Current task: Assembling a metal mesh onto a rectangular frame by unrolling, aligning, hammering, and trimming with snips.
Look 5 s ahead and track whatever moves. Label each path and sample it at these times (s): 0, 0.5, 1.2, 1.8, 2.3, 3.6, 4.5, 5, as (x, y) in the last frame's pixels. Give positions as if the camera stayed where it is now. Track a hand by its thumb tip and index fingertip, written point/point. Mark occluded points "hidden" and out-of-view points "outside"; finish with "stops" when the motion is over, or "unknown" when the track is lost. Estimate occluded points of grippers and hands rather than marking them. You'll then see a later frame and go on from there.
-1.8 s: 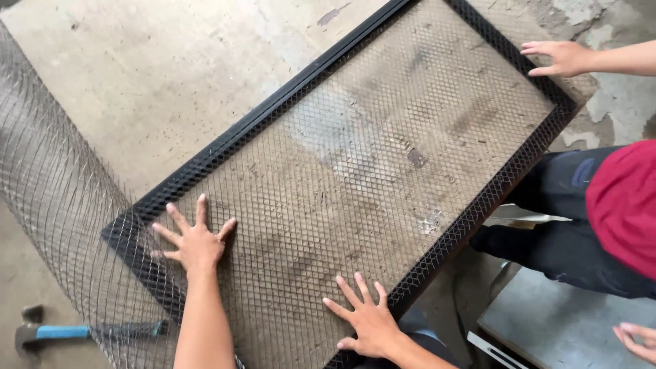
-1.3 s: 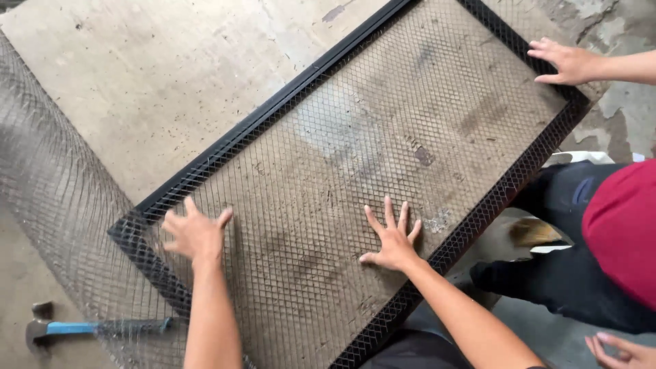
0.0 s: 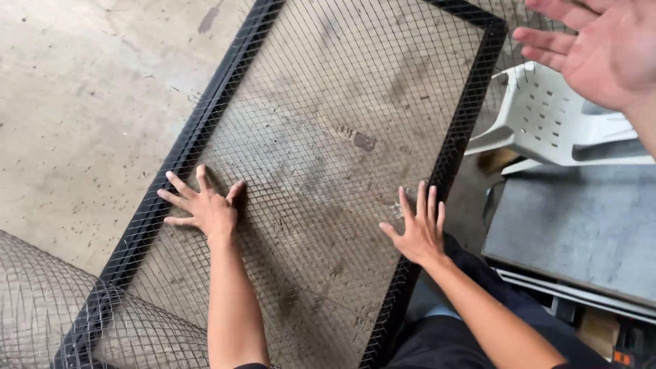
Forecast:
wire mesh sheet: (292, 195) (289, 198) (284, 200) (300, 244) (289, 262) (301, 210) (323, 208) (375, 145)
left hand: (239, 184)/(201, 168) (268, 198)/(222, 194) (332, 304)/(290, 277) outside outside outside (353, 361)/(337, 329) unknown
right hand: (379, 226)/(399, 189) (380, 227)/(396, 192) (395, 240)/(397, 197) (395, 242)/(399, 194) (398, 245)/(403, 198) (405, 229)/(412, 194) (440, 351)/(435, 330) outside

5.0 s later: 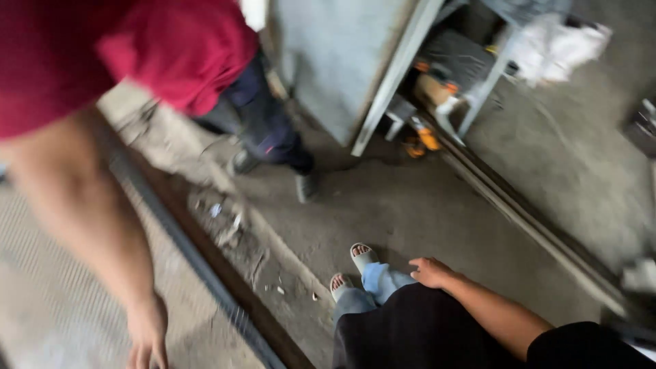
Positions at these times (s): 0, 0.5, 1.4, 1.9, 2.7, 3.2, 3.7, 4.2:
right hand: (411, 273)/(410, 262) (451, 300)/(452, 288) (537, 291)/(533, 291) outside outside outside outside outside

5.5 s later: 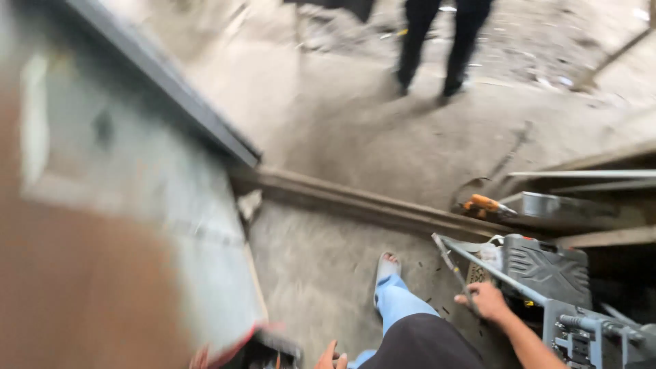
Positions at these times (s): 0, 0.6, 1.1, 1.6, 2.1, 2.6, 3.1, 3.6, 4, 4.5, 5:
black-handled tin snips: (457, 275) (466, 245) (522, 147) (574, 56) outside outside outside outside outside outside outside
right hand: (453, 299)/(460, 296) (470, 246)/(478, 264) (495, 205)/(490, 216) (579, 47)/(581, 59) outside outside outside outside outside outside outside

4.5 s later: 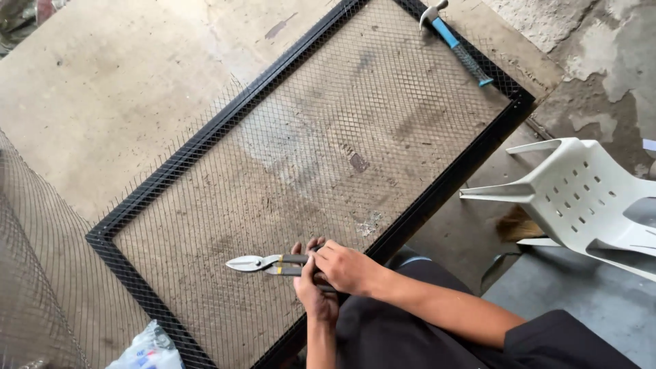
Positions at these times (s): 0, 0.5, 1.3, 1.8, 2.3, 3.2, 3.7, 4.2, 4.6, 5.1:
wire mesh sheet: (282, 190) (282, 190) (282, 190) (282, 190) (282, 190) (289, 164) (293, 158) (295, 159) (286, 166) (296, 174)
black-handled tin snips: (279, 264) (304, 221) (243, 10) (251, 36) (251, 36) (251, 36) (251, 36) (251, 36) (251, 36) hidden
left hand: (312, 257)/(298, 243) (327, 231)/(309, 226) (255, 19)/(241, 12) (324, 68)/(310, 48) (399, 232)/(368, 211) (382, 232)/(366, 215) (383, 235)/(367, 218) (383, 237)/(368, 219) (387, 235)/(370, 217) (398, 241)/(373, 216)
right hand: (317, 269)/(308, 251) (409, 178)/(405, 130) (414, 173)/(413, 133) (413, 175)/(412, 137) (433, 152)/(430, 131) (509, 96)/(516, 95) (510, 98)/(519, 82) (510, 104)/(509, 101) (518, 111)/(534, 101) (430, 195)/(427, 177)

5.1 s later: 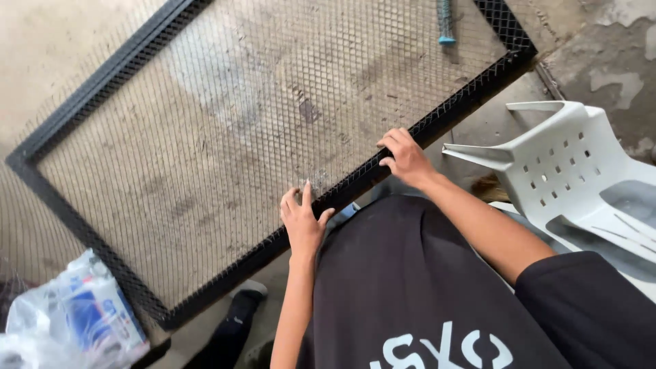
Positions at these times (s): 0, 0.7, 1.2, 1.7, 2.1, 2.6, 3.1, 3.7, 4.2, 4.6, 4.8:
left hand: (331, 215)/(307, 186) (334, 217)/(311, 187) (302, 226)/(278, 214) (269, 269)/(225, 249) (254, 276)/(228, 255) (251, 275)/(227, 257) (232, 285)/(201, 276) (280, 235)/(247, 215) (404, 137)/(368, 112) (409, 125)/(366, 116) (410, 124)/(366, 114)
right hand: (379, 167)/(378, 148) (385, 170)/(386, 154) (399, 166)/(384, 139) (390, 161)/(379, 129) (390, 171)/(381, 133) (389, 169)/(383, 135) (389, 169)/(383, 133) (393, 188)/(384, 162) (479, 61)/(487, 20) (478, 52)/(489, 8) (479, 31)/(480, 4)

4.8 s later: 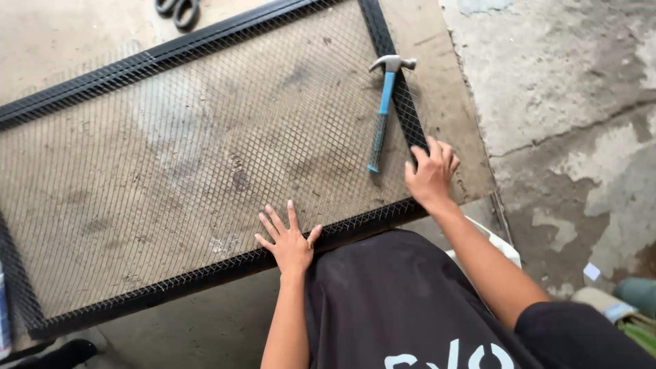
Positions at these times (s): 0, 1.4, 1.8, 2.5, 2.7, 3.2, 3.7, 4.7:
blue-handled claw hammer: (384, 113) outside (368, 24) (389, 83) stops
left hand: (321, 228)/(287, 205) (326, 225)/(289, 202) (325, 224)/(289, 199) (325, 224)/(289, 200) (325, 226)/(290, 203) (318, 231)/(289, 209) (225, 170)/(203, 147) (222, 63)/(203, 34)
right hand: (402, 170)/(409, 149) (338, 14)/outside (386, 46)/(364, 23) (405, 110)/(390, 82) (390, 157)/(386, 130) (400, 197)/(401, 169) (340, 229)/(345, 195) (344, 235)/(351, 202)

